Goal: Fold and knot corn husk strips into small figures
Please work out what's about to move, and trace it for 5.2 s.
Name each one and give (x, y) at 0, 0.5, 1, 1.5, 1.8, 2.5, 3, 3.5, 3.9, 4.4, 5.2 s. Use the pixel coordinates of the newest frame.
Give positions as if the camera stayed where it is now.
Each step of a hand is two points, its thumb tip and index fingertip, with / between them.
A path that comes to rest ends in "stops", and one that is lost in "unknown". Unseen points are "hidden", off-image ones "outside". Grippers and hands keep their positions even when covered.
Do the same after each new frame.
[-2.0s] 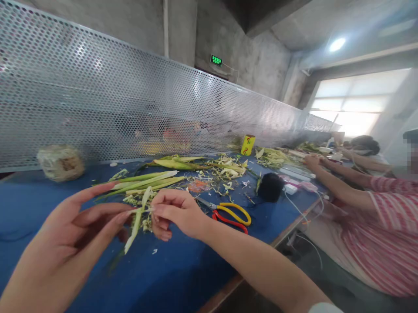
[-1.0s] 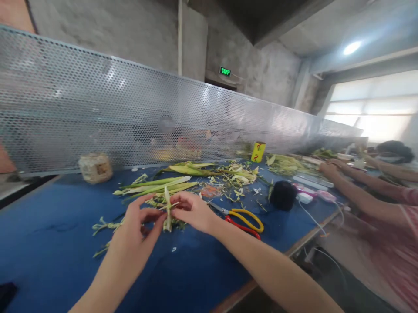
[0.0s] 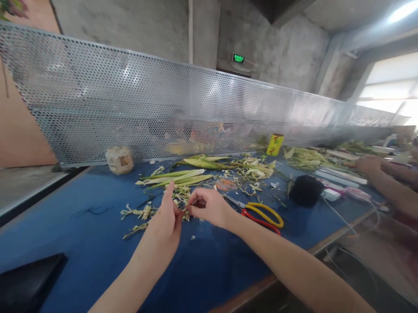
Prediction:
knotted corn husk figure: (185, 211) (190, 207) (189, 210) (189, 209) (187, 206) (182, 206) (183, 207) (178, 206) (179, 205) (188, 202) (186, 210)
left hand: (180, 211)/(172, 182) (184, 211)/(177, 182) (184, 212)/(183, 186) (187, 212)/(178, 184) (183, 209)/(173, 183) (182, 200)/(166, 182) (183, 199)/(176, 189) (186, 202)/(167, 185) (181, 204)/(153, 178) (189, 207)/(171, 176) (187, 202)/(183, 199)
right hand: (188, 211)/(190, 207) (188, 199)/(188, 199) (186, 211)/(190, 210) (186, 200)/(188, 209) (184, 201)/(188, 214) (185, 209)/(186, 213) (187, 207)/(183, 214) (184, 209)/(183, 213) (184, 207)/(184, 217) (193, 203)/(195, 210) (183, 215)/(187, 219)

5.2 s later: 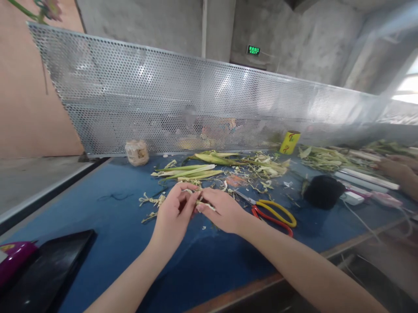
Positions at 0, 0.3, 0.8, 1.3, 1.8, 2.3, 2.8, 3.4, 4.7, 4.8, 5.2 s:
knotted corn husk figure: (199, 200) (199, 206) (196, 202) (200, 206) (199, 196) (203, 206) (207, 205) (203, 196) (196, 197) stops
left hand: (201, 193)/(197, 190) (199, 191)/(186, 181) (193, 188)/(176, 172) (196, 193)/(182, 176) (192, 190)/(185, 174) (195, 196)/(194, 176) (199, 196)/(195, 180) (194, 195)/(185, 178) (193, 188)/(176, 170) stops
right hand: (197, 204)/(199, 209) (203, 195)/(191, 203) (201, 194)/(192, 209) (200, 201)/(199, 208) (206, 193)/(200, 205) (200, 201)/(208, 208) (206, 195)/(218, 206) (207, 186)/(212, 201) (205, 204)/(209, 214) (205, 204)/(211, 215) (205, 204)/(216, 212)

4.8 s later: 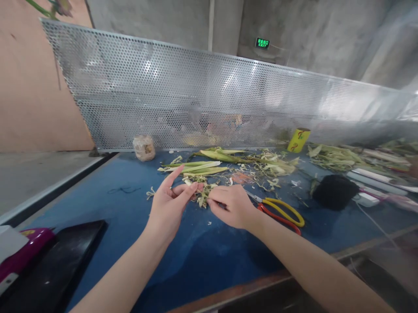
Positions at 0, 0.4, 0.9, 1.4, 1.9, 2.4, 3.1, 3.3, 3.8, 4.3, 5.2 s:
knotted corn husk figure: (203, 192) (203, 192) (206, 193) (202, 196) (201, 193) (203, 194) (206, 190) (205, 191) (202, 193) (205, 202) (191, 229)
left hand: (198, 183)/(182, 166) (199, 182)/(184, 165) (207, 190)/(188, 163) (202, 185)/(187, 163) (204, 189)/(186, 164) (190, 176)/(182, 162) (206, 191)/(186, 161) (205, 192)/(184, 162) (199, 180)/(181, 165) (202, 185)/(186, 168) (198, 204)/(202, 191)
right hand: (211, 200)/(217, 210) (211, 199)/(223, 208) (205, 201)/(215, 213) (204, 199)/(207, 202) (204, 201)/(207, 205) (207, 198)/(200, 201) (207, 192)/(205, 199) (205, 194)/(206, 199) (203, 197)/(207, 203) (206, 192)/(209, 203) (214, 193)/(206, 195)

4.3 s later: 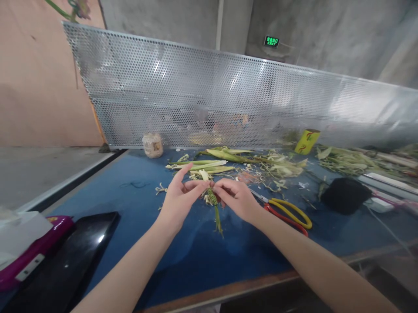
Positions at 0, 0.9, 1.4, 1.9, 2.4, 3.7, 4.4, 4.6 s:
knotted corn husk figure: (213, 198) (198, 224) (197, 221) stops
wide pale corn husk strip: hidden hidden hidden hidden hidden hidden (191, 148) (208, 158)
left hand: (210, 182)/(194, 165) (205, 200)/(208, 189) (201, 199)/(202, 185) unknown
right hand: (214, 189)/(216, 200) (222, 190)/(214, 191) unknown

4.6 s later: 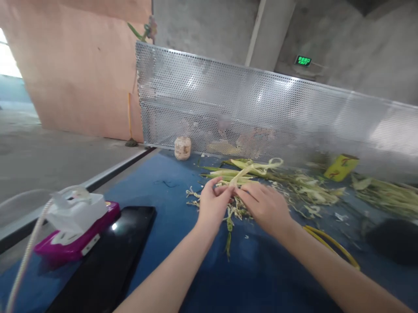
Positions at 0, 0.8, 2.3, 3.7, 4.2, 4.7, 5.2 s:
wide pale corn husk strip: (250, 170) (247, 180) (257, 180) (251, 179) (256, 174) (260, 177) (263, 185)
red and yellow handled scissors: (327, 243) (327, 243) (327, 243) (360, 231) (327, 240) (322, 234) (328, 240)
left hand: (233, 185)/(223, 178) (247, 198)/(233, 186) (247, 193)/(230, 181) (236, 188)/(227, 184) (235, 187)/(231, 184) (250, 196)/(240, 187) (251, 197)/(243, 187)
right hand: (243, 194)/(237, 192) (248, 194)/(247, 199) (252, 187)/(253, 197) (341, 231)/(351, 233) (301, 236)/(305, 236) (292, 227)/(299, 228) (295, 233)/(299, 232)

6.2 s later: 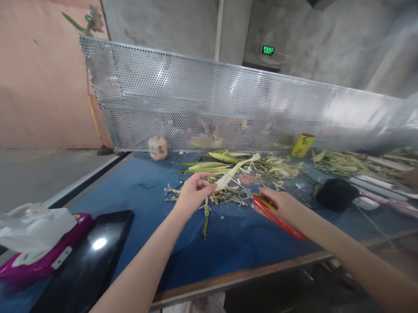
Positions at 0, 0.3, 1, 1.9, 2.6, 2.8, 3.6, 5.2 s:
wide pale corn husk strip: (230, 175) (230, 176) (215, 178) stops
red and yellow handled scissors: (265, 204) (265, 205) (271, 199) stops
thin corn husk strip: hidden hidden hidden hidden hidden (235, 185) (250, 158) (231, 181)
left hand: (218, 185)/(214, 177) (218, 185)/(214, 178) (212, 180)/(205, 175) stops
right hand: (253, 205)/(264, 209) (254, 208)/(267, 211) (265, 197)/(275, 200) (263, 166)/(261, 160) (241, 190)/(237, 191) (244, 187)/(239, 186) (245, 163)/(241, 165) (232, 184)/(231, 181)

